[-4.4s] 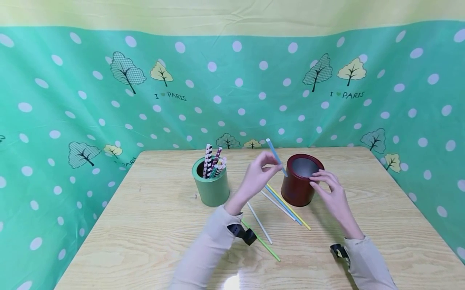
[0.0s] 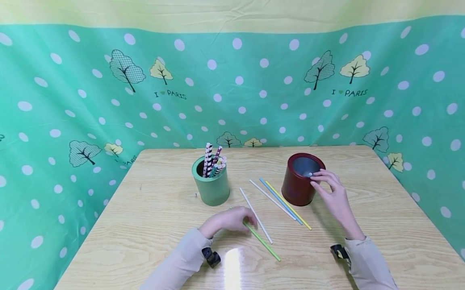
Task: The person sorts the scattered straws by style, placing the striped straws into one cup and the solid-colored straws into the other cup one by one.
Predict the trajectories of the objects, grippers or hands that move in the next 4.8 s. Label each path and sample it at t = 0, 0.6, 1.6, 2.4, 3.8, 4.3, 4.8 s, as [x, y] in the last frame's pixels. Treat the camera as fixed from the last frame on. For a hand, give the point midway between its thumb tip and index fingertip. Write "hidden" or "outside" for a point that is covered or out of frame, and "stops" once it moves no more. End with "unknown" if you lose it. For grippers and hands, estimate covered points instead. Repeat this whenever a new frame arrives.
green straw: [256, 234] [255, 234] [254, 234] [256, 227] [267, 190] [275, 172] [281, 163]
left hand: [251, 233] [251, 235] [251, 237] [254, 230] [266, 193] [273, 177] [281, 166]

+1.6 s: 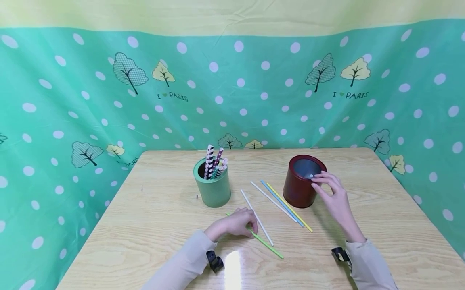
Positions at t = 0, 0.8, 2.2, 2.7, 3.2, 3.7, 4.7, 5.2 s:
green straw: [255, 236] [257, 228] [268, 192] [276, 174] [282, 164] [290, 165] [304, 174] [304, 174]
left hand: [252, 238] [255, 232] [267, 194] [275, 178] [282, 167] [289, 167] [288, 181] [280, 195]

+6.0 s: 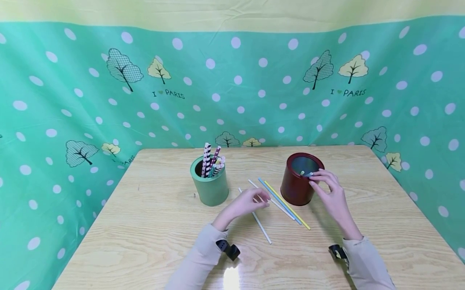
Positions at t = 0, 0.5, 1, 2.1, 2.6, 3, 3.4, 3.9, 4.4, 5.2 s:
white straw: [255, 215] [255, 215] [255, 215] [255, 216] [255, 216] [255, 215] [255, 215] [257, 209] [260, 200] [263, 181]
left hand: [267, 204] [260, 208] [256, 213] [254, 217] [253, 219] [253, 219] [254, 218] [256, 212] [259, 202] [263, 181]

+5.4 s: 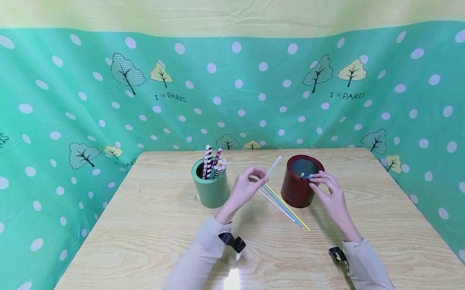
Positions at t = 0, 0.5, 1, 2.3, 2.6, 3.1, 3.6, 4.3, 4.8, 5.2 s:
white straw: [265, 176] [269, 164] [273, 159] [296, 165] [299, 166] [307, 176] hidden hidden hidden hidden
left hand: [265, 178] [268, 168] [274, 162] [295, 166] [297, 169] [287, 177] [280, 188] [277, 199] [275, 205] [275, 207]

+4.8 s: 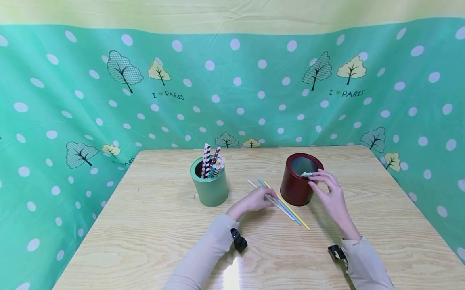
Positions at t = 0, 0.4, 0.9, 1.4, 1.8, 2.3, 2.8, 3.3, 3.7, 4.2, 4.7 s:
pale pink straw: [272, 201] [272, 201] [271, 201] [270, 202] [269, 203] [269, 203] [268, 203] [269, 199] [270, 195] [271, 188] [272, 175]
left hand: [274, 204] [274, 206] [274, 208] [273, 209] [273, 211] [273, 211] [272, 210] [273, 204] [273, 199] [273, 189] [271, 178]

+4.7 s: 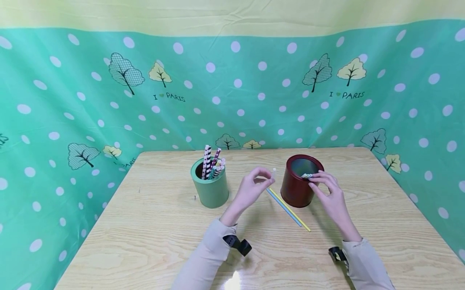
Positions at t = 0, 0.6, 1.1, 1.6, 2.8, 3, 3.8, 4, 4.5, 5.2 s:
pale pink straw: [272, 176] [274, 165] [283, 162] [289, 164] [305, 175] hidden hidden hidden hidden hidden
left hand: [271, 179] [273, 168] [281, 163] [286, 165] [285, 179] [283, 186] [279, 201] [278, 203] stops

